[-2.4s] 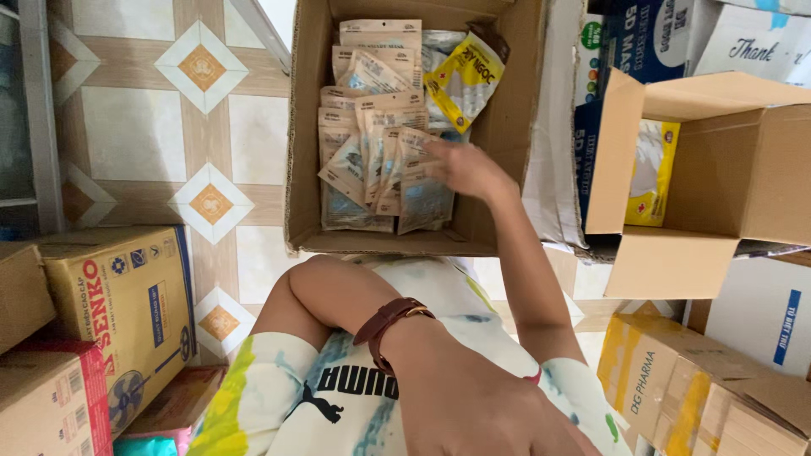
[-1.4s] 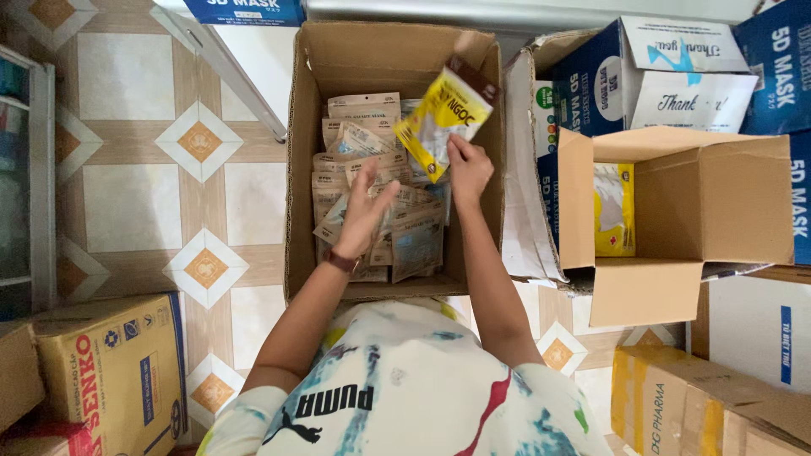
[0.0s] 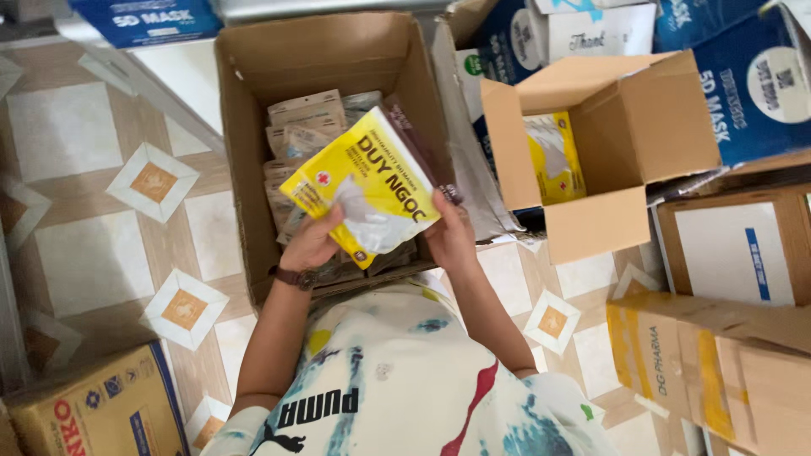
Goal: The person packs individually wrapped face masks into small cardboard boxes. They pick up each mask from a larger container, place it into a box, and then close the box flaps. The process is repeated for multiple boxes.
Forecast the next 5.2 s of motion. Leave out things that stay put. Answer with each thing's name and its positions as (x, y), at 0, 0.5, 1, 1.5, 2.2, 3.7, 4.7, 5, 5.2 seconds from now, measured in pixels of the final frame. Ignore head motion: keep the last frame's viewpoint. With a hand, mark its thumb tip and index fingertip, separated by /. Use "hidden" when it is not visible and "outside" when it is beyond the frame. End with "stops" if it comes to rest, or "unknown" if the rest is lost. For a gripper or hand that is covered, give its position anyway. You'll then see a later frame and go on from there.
yellow Duy Ngoc mask pack: (370, 185) (423, 186) (571, 181) (673, 136) (549, 149) (574, 143) stops
beige 5D Smart Mask pack: (393, 225) (393, 225) (393, 225) (393, 225) (393, 225) (393, 225) (393, 225) (415, 224) (411, 188)
left hand: (338, 208)/(353, 185) (348, 187)/(371, 170) (497, 173)/(509, 188) (497, 168)/(500, 136) (482, 182)/(482, 144) (374, 125)/(369, 101) (388, 221)/(381, 211) (391, 227)/(391, 214) (387, 187)/(387, 187)
right hand: (440, 194)/(426, 188) (486, 245)/(484, 217) (632, 207)/(614, 177) (702, 155)/(700, 139) (580, 143)/(575, 133) (530, 171)/(530, 156) (559, 183)/(556, 173) stops

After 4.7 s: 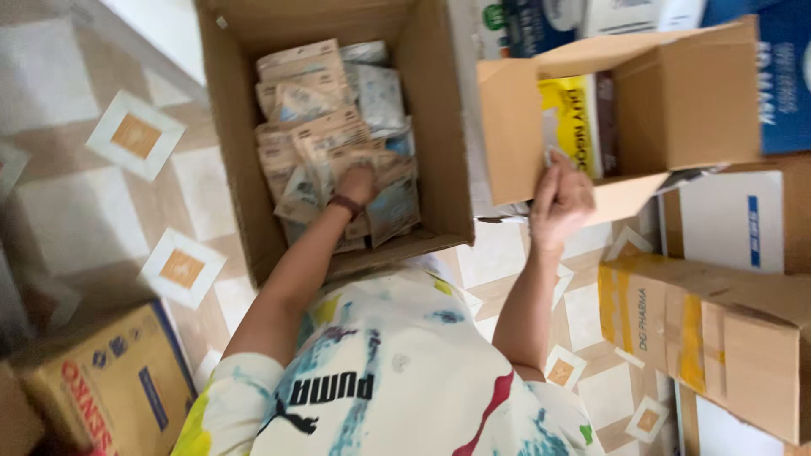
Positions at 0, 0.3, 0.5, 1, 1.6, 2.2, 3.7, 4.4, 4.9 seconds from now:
beige 5D Smart Mask pack: (393, 203) (404, 202) (393, 170) (365, 115) (599, 88) (635, 197) (542, 128) (552, 120) (552, 120)
beige 5D Smart Mask pack: hidden hidden (385, 212) (385, 212) (385, 212) (385, 212) (385, 212) (385, 212) (369, 197)
left hand: (375, 189)/(369, 177) (379, 195)/(380, 180) (372, 154)/(372, 153) (302, 107)/(307, 87) (389, 82)/(385, 53) (530, 144)/(550, 126) (471, 150)/(469, 103) (358, 112)/(346, 92) (373, 177)/(366, 144)
right hand: (558, 164)/(555, 152) (558, 171)/(556, 159) (556, 169)/(554, 158) (539, 163)/(537, 153) (569, 212)/(548, 181) (632, 190)/(638, 157) (524, 164)/(518, 155) (506, 156)/(506, 143) (510, 155)/(508, 145)

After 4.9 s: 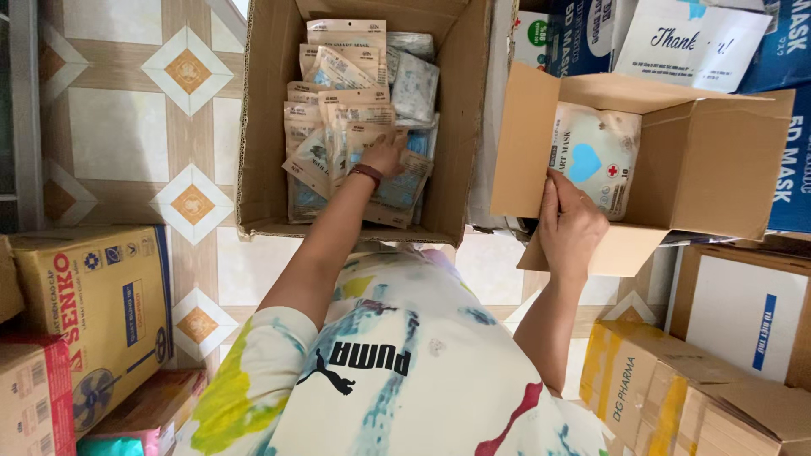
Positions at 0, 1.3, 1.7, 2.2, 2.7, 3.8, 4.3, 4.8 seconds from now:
beige 5D Smart Mask pack: (397, 185) (401, 91) (420, 15) (640, 197) (635, 219) (611, 168) (594, 169) (602, 170)
left hand: (403, 168)/(406, 135) (365, 101)/(363, 81) (382, 88)/(382, 60) (552, 191)/(590, 192) (594, 217)/(643, 221) (498, 165)/(512, 122) (496, 163)/(510, 123) (502, 151)/(508, 95)
right hand: (550, 180)/(550, 170) (561, 187)/(565, 176) (573, 193)/(577, 180) (608, 248)/(657, 267) (654, 275)/(658, 254) (632, 209)/(637, 180) (586, 217)/(598, 197) (560, 197)/(568, 187)

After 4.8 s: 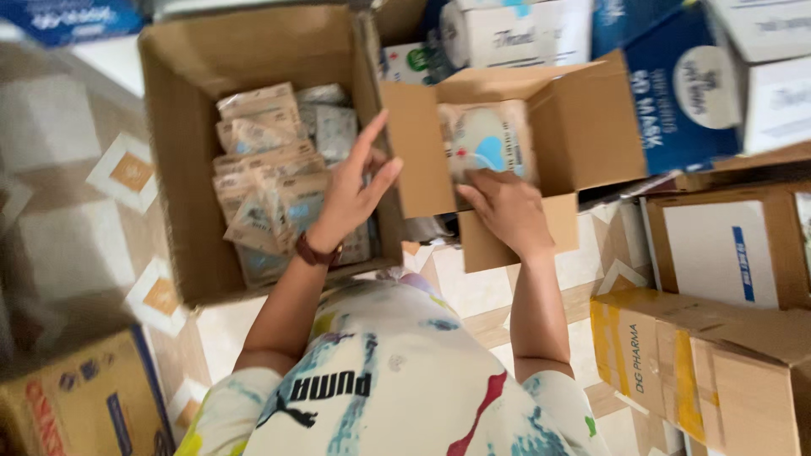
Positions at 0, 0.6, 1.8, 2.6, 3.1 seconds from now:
beige 5D Smart Mask pack: (302, 206) (319, 219) (299, 106) (483, 110) (610, 139)
left hand: (393, 163)/(381, 115) (303, 198)/(283, 186) (252, 131)/(249, 120) (378, 140)/(387, 113) (451, 195)/(459, 155)
right hand: (465, 187)/(472, 175) (461, 185)/(460, 176) (481, 186)/(481, 174) (461, 234)/(475, 205) (578, 224)/(568, 225)

